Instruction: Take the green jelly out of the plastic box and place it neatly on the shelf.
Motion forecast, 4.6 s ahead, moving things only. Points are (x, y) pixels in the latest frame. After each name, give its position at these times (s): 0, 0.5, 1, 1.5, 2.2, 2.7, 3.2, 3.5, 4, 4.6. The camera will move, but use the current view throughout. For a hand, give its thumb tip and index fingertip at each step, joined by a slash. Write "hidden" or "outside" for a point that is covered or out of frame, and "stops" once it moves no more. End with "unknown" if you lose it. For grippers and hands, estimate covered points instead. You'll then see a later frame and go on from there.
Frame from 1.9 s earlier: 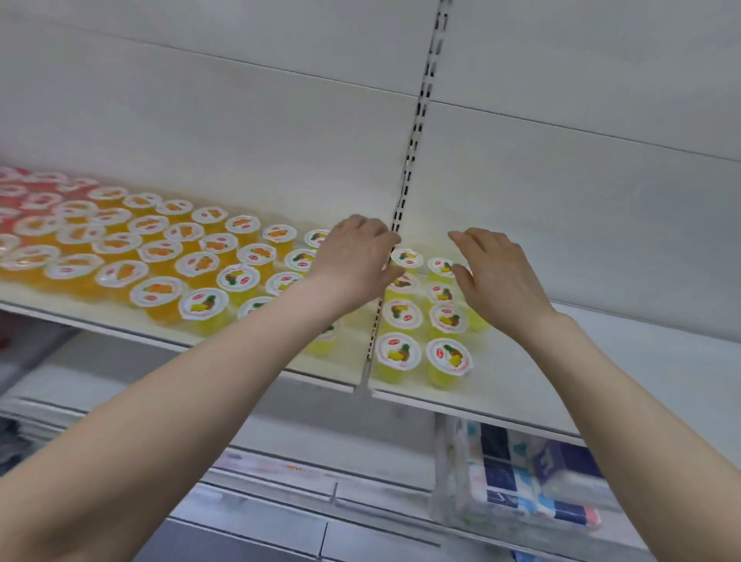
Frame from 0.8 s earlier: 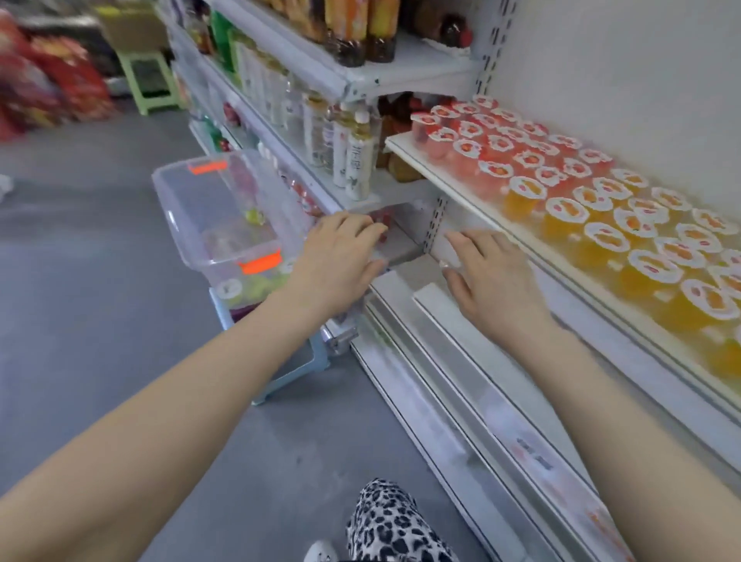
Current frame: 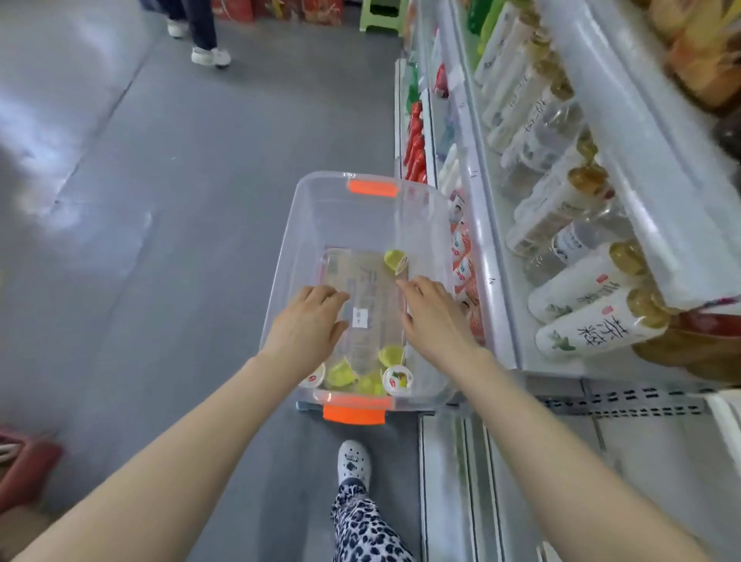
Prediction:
green jelly cup: (395, 261) (389, 253) (371, 245) (402, 260) (435, 320) outside hidden hidden hidden hidden
green jelly cup: (391, 356) (391, 356) (391, 356) (393, 355) (359, 321) (400, 538) hidden hidden hidden hidden
left hand: (344, 320)/(344, 292) (342, 316)/(340, 296) (364, 332)/(369, 314) (383, 362)/(399, 335) (363, 346)/(358, 304) outside/(420, 496) unknown
right hand: (405, 308)/(400, 279) (390, 269)/(386, 261) (374, 256)/(373, 233) (403, 278)/(405, 248) (421, 338)/(437, 302) outside unknown

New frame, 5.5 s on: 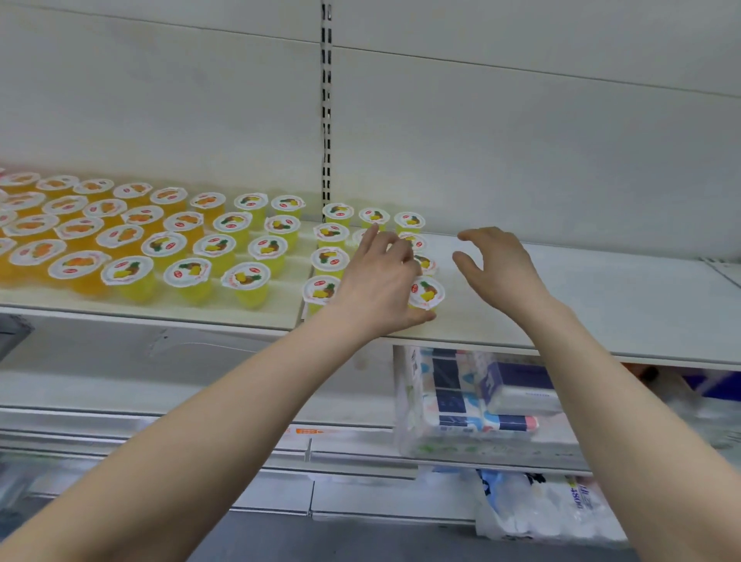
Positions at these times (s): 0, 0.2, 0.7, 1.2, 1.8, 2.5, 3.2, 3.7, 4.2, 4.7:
left hand: (432, 316)/(410, 277) (434, 317)/(406, 282) (394, 274)/(372, 247) (150, 263)/(131, 222) outside outside outside outside outside outside
right hand: (460, 253)/(462, 235) (463, 252)/(467, 234) (430, 237)/(435, 210) (228, 249)/(239, 214) outside outside outside outside outside outside

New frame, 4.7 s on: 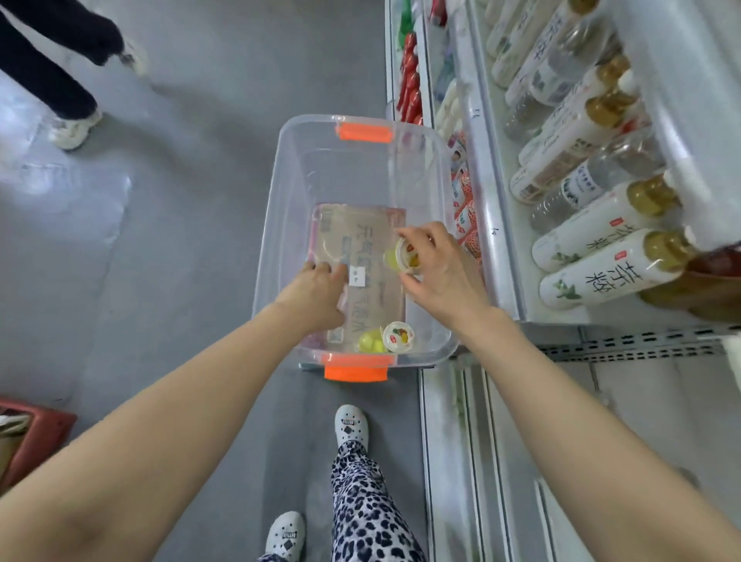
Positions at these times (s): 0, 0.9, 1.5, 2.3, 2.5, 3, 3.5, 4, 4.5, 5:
green jelly cup: (404, 255) outside hidden hidden hidden hidden hidden hidden hidden hidden
left hand: (337, 310)/(339, 277) outside unknown
right hand: (404, 273)/(404, 234) outside unknown

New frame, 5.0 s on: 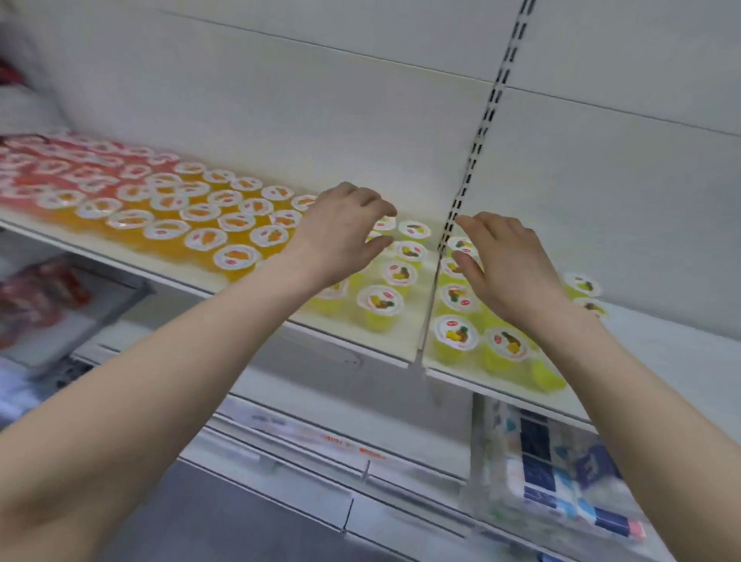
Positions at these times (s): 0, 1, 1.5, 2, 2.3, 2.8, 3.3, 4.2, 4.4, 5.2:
green jelly cup: hidden hidden outside outside outside outside outside outside outside (380, 207)
green jelly cup: hidden hidden hidden outside outside outside outside outside outside (275, 217)
left hand: (387, 238)/(384, 216) outside outside outside outside outside outside outside outside (292, 244)/(275, 200)
right hand: (459, 251)/(464, 223) outside outside outside outside outside outside outside outside (363, 221)/(376, 194)

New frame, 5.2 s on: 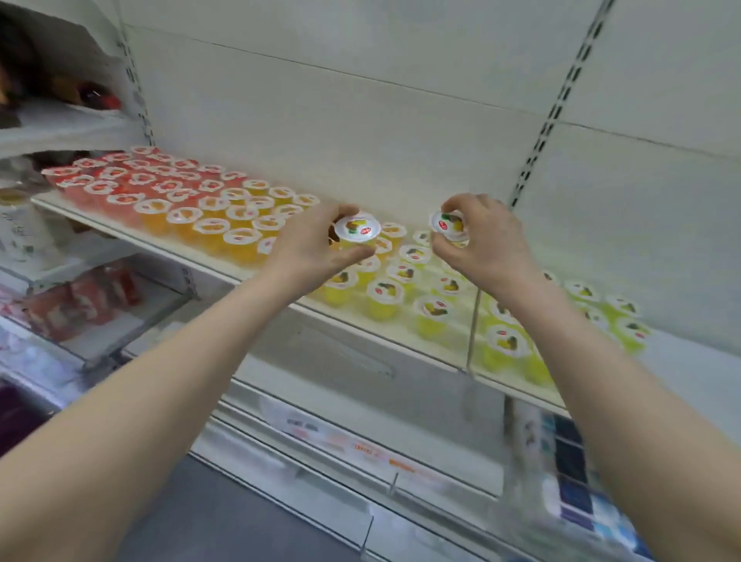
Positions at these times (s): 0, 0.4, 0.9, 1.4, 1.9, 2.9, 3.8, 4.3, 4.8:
green jelly cup: (449, 225) (677, 298) (673, 376) (661, 371) stops
green jelly cup: (357, 229) (573, 275) (651, 317) (697, 361) (678, 404) (671, 403) stops
left hand: (374, 253)/(358, 215) (585, 299)/(566, 254) (673, 343)/(644, 297) (711, 391)/(692, 336) (695, 437)/(659, 379) (608, 292)/(601, 273) (608, 292)/(606, 279) (598, 319)/(602, 310) (586, 318)/(601, 308)
right hand: (437, 236)/(447, 213) (671, 306)/(681, 286) (671, 382)/(679, 371) (702, 362)/(690, 357) (726, 358)/(716, 337) (626, 307)/(635, 299) (644, 303)/(652, 303) (634, 337)/(644, 325) (636, 334)/(642, 322)

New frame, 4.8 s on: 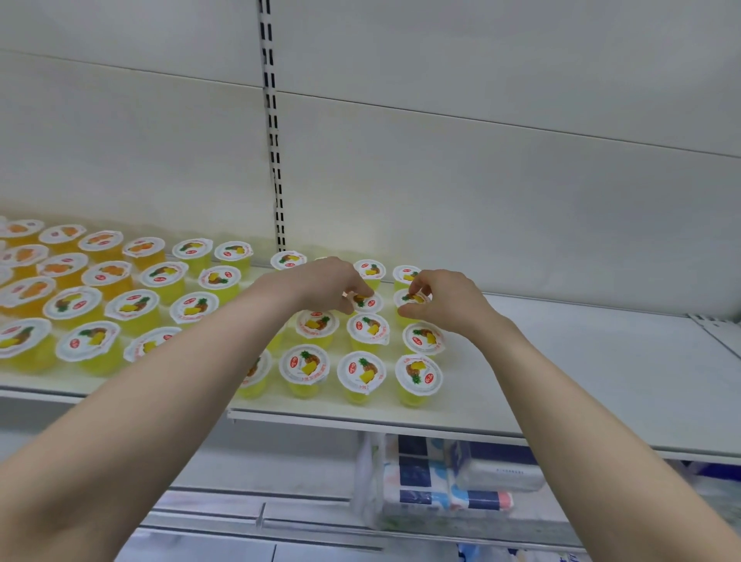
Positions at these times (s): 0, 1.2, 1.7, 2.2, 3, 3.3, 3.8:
green jelly cup: (418, 379) (418, 379) (420, 378) (416, 382) (394, 395) (394, 395) hidden
left hand: (352, 304)/(372, 288) (383, 336)/(379, 316) (381, 397)/(376, 351) (355, 395)/(357, 339) (245, 394)/(246, 347) (252, 373)/(249, 332) (280, 291)/(273, 267)
right hand: (401, 308)/(411, 293) (401, 336)/(415, 319) (396, 386)/(420, 367) (400, 378)/(419, 353) (290, 389)/(304, 360) (288, 361)/(312, 342) (293, 294)/(320, 283)

